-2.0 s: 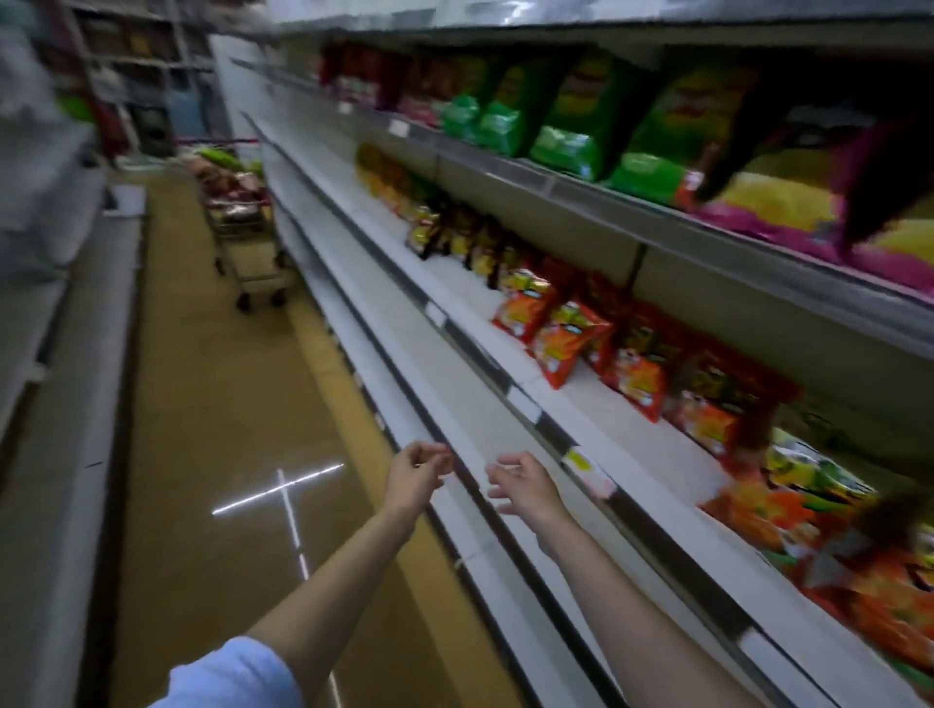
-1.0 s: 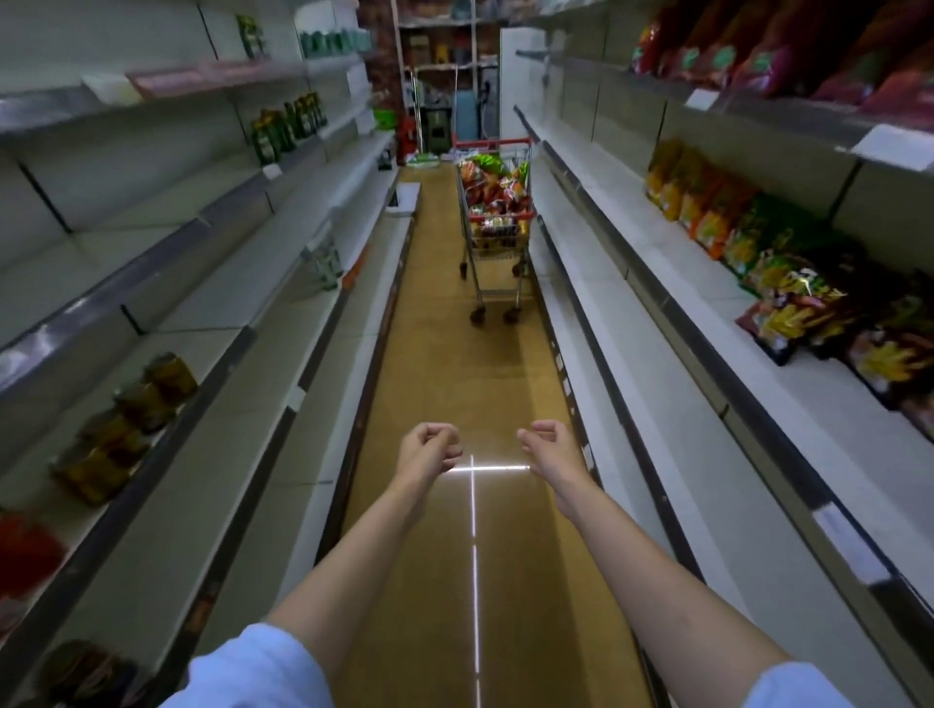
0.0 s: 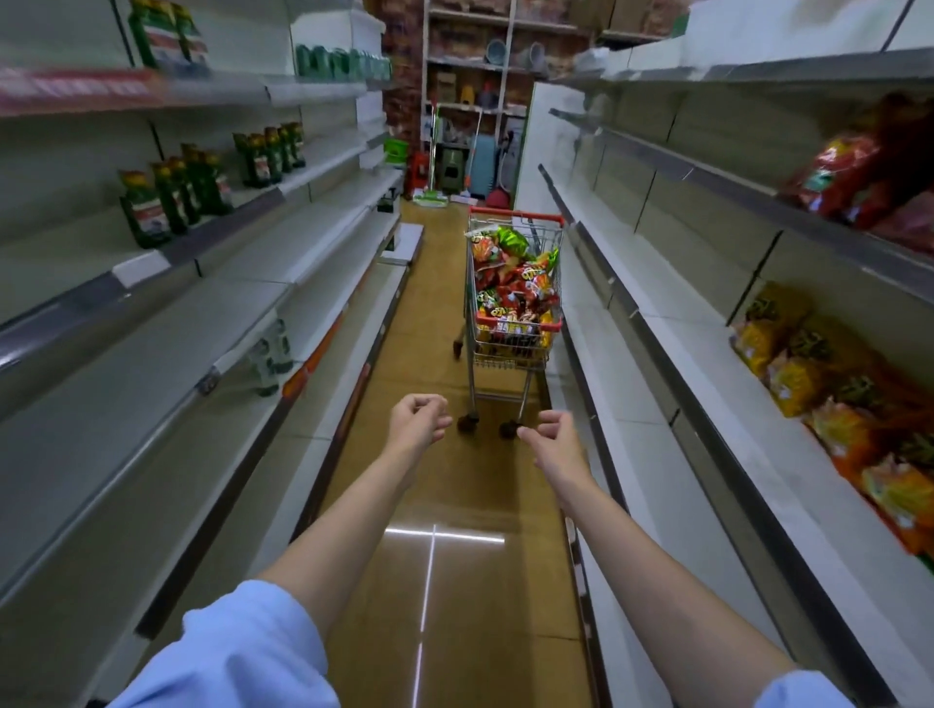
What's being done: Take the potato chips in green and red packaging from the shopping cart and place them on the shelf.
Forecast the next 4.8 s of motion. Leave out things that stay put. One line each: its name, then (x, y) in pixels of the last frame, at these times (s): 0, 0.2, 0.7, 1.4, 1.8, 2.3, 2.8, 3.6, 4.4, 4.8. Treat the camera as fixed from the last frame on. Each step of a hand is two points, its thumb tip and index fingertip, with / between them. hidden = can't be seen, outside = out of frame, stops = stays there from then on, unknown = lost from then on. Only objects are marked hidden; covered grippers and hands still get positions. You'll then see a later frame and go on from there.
shiny green cucumber chip bag: (509, 239) (509, 239) (509, 239) (509, 239) (509, 239) (517, 237) (515, 240) (533, 212) (559, 217) (568, 237)
red tomato chip bag: (536, 283) (536, 283) (536, 283) (536, 283) (536, 283) (534, 284) (545, 251) (535, 203) (572, 217) (573, 243)
left hand: (439, 400)/(443, 401) (454, 367)/(456, 369) (489, 277)/(490, 281) (499, 251)/(498, 253) (509, 249)/(510, 250) (521, 242)/(505, 246) (521, 242)/(514, 248) (522, 212)/(523, 220) (553, 211)/(564, 227) (564, 237)/(576, 238)
right hand: (518, 426)/(536, 413) (504, 378)/(521, 369) (509, 279)/(519, 276) (511, 253)/(521, 258) (527, 256)/(538, 260) (529, 279)/(550, 281) (545, 238)/(546, 250) (538, 191)/(540, 211) (571, 197)/(587, 226) (576, 224)/(595, 245)

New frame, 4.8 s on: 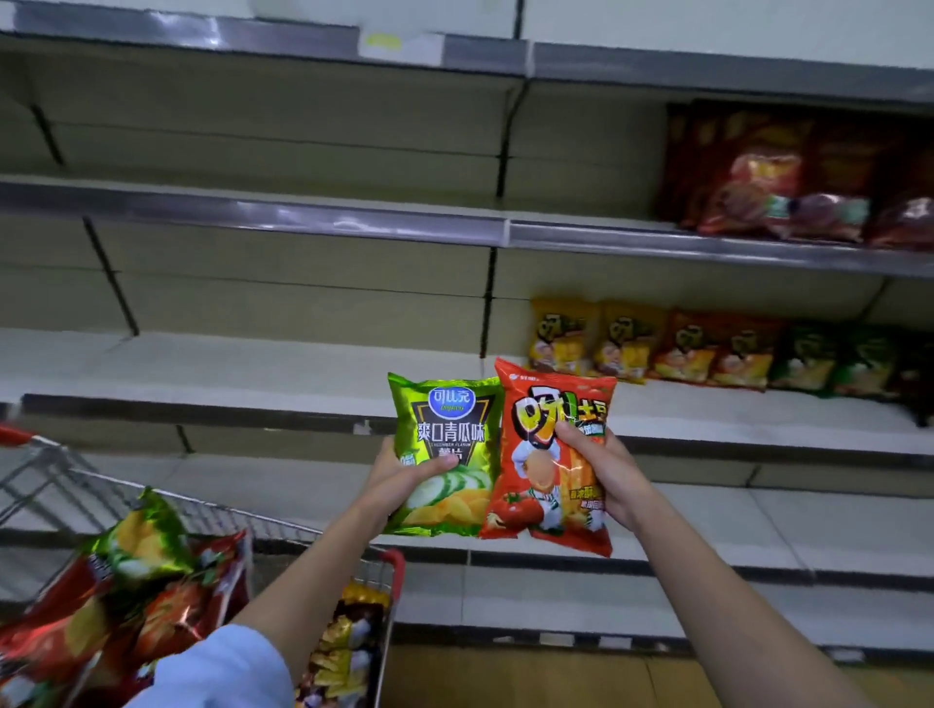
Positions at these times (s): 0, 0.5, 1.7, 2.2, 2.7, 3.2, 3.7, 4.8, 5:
shiny green cucumber chip bag: (445, 455) (639, 490) outside outside outside outside outside outside outside
red tomato chip bag: (552, 457) (776, 519) outside outside outside outside outside outside outside
left hand: (458, 463)/(426, 441) (668, 510)/(598, 467) outside outside outside outside outside outside outside
right hand: (551, 430)/(557, 423) (787, 490)/(770, 468) outside outside outside outside outside outside outside

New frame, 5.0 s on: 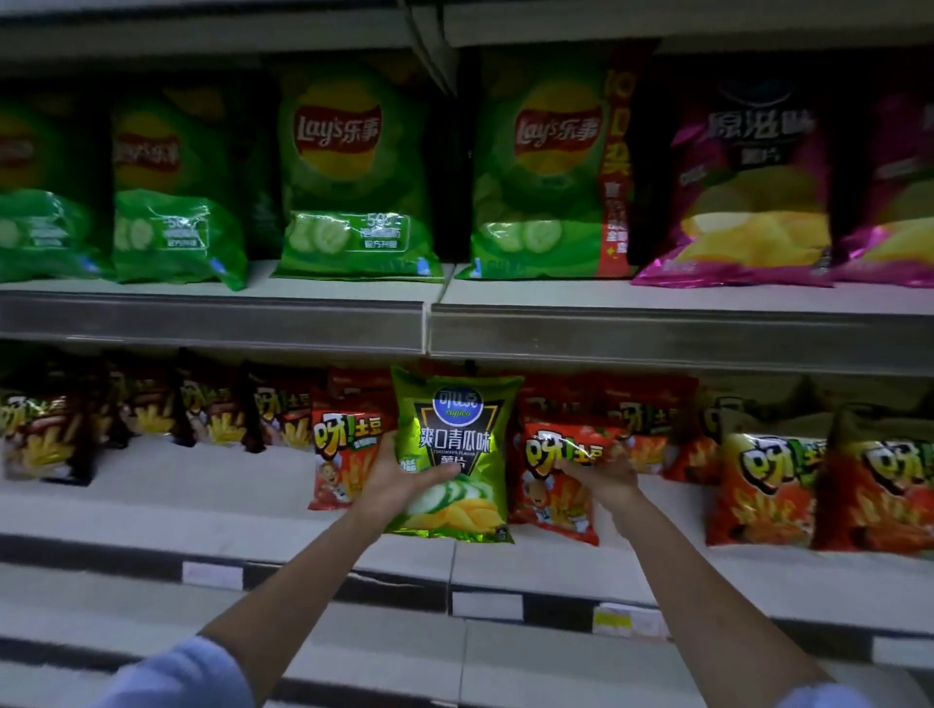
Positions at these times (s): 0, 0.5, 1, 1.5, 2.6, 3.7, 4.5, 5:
shiny green cucumber chip bag: (452, 453) (682, 552) outside outside outside outside hidden hidden
red tomato chip bag: (563, 479) (548, 454) (548, 454) (548, 454) (548, 454) (548, 454) (548, 454) hidden
left hand: (462, 464)/(406, 428) (695, 590)/(622, 508) outside outside outside outside outside unknown
right hand: (549, 454)/(584, 451) (719, 563)/(700, 495) outside outside outside outside outside/(690, 680) unknown

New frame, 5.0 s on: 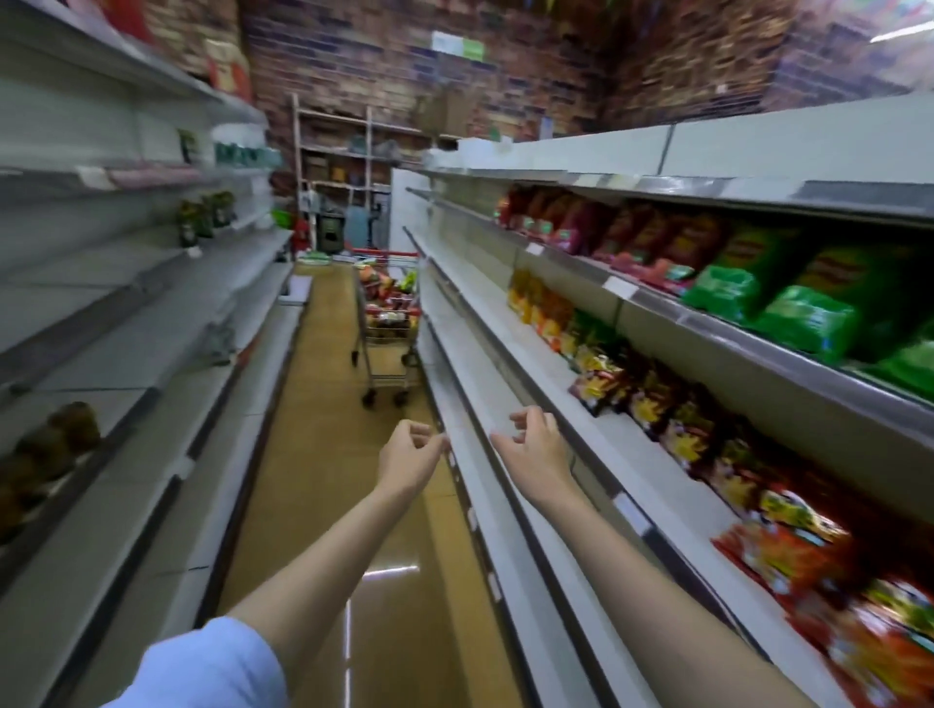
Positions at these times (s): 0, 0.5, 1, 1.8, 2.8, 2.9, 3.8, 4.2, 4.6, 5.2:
dark maroon potato stick bag: hidden hidden hidden (386, 311) (386, 311) (386, 311) (387, 311) (391, 293) (397, 279) (414, 259)
dark maroon potato stick bag: hidden hidden hidden (401, 311) (401, 311) (401, 311) (402, 320) (407, 312) (413, 293) (441, 274)
left hand: (441, 429)/(431, 428) (377, 363)/(370, 363) (378, 303)/(365, 303) (352, 268)/(345, 269) (383, 282)/(378, 286) (384, 285)/(378, 290) (391, 306)/(383, 318) (392, 292)/(391, 295) (396, 270)/(395, 287) (412, 251)/(422, 266)
right hand: (493, 426)/(508, 413) (412, 361)/(424, 358) (397, 300)/(406, 302) (367, 268)/(373, 270) (394, 281)/(398, 284) (394, 286)/(399, 290) (397, 314)/(410, 318) (403, 307)/(410, 310) (410, 287)/(414, 290) (437, 270)/(447, 273)

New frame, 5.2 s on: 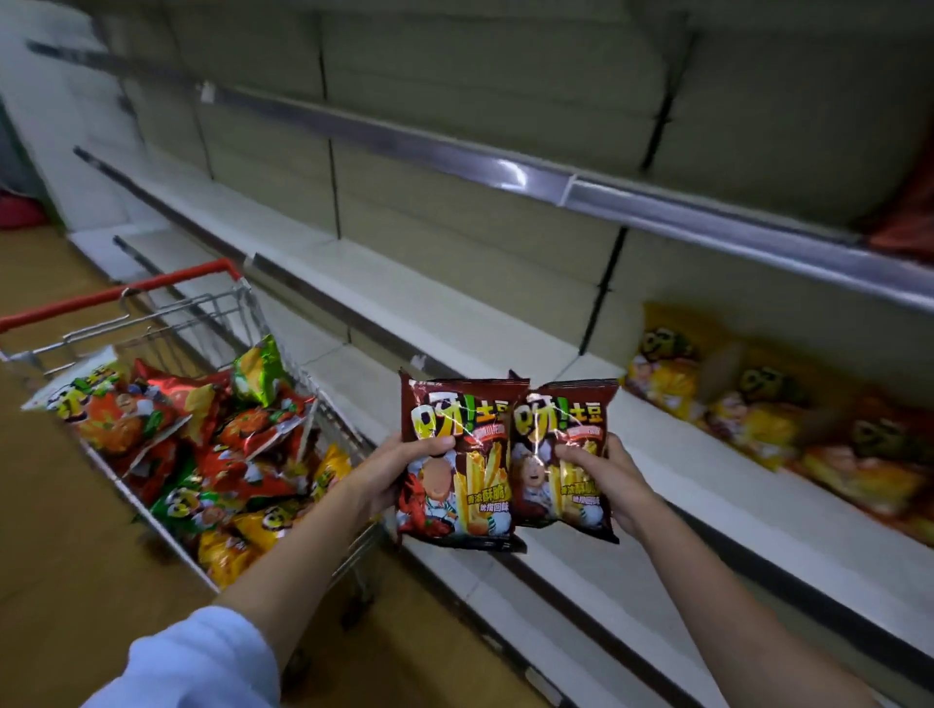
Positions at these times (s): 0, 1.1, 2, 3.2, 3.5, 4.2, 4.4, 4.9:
dark maroon potato stick bag: (460, 461) outside outside outside outside outside outside hidden
dark maroon potato stick bag: (563, 458) outside outside outside outside outside outside outside
left hand: (463, 450)/(455, 438) outside/(920, 555) outside outside outside outside outside unknown
right hand: (551, 452)/(573, 438) outside outside outside outside outside outside unknown

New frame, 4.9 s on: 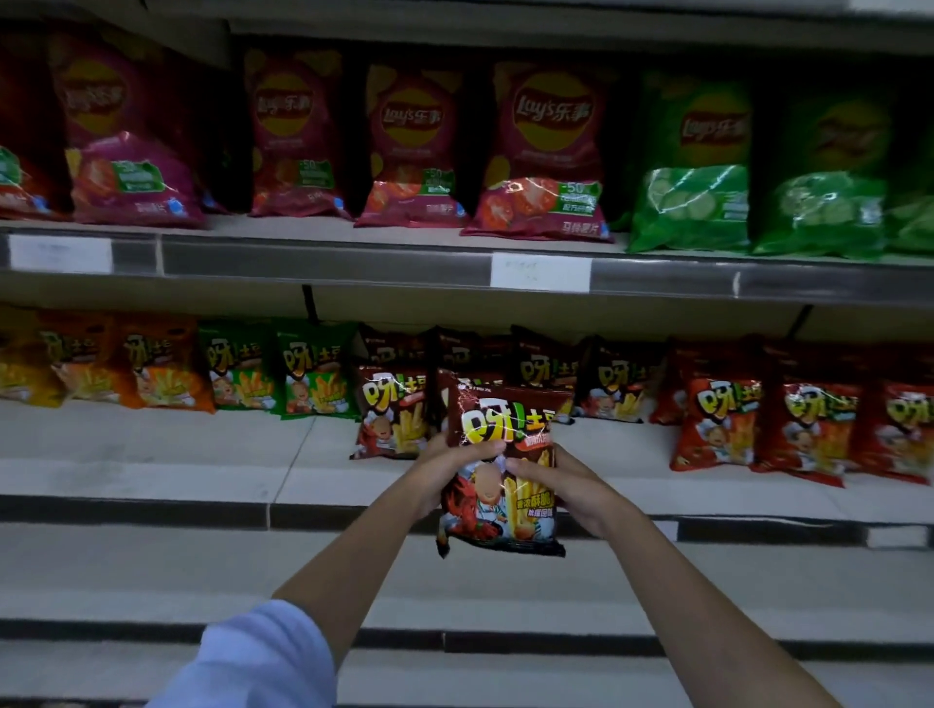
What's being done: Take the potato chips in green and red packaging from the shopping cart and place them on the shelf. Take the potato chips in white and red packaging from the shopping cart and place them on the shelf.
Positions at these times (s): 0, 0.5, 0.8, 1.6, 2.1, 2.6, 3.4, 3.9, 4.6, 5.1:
dark maroon potato stick bag: (502, 470) (582, 405) (564, 410) (562, 417) hidden hidden hidden hidden hidden hidden
left hand: (511, 448)/(496, 431) (548, 402)/(527, 396) (555, 411)/(532, 405) (428, 495)/(433, 491) outside outside unknown
right hand: (501, 463)/(501, 439) (575, 409)/(588, 386) (555, 417)/(564, 403) (461, 459)/(469, 455) outside outside outside outside outside outside

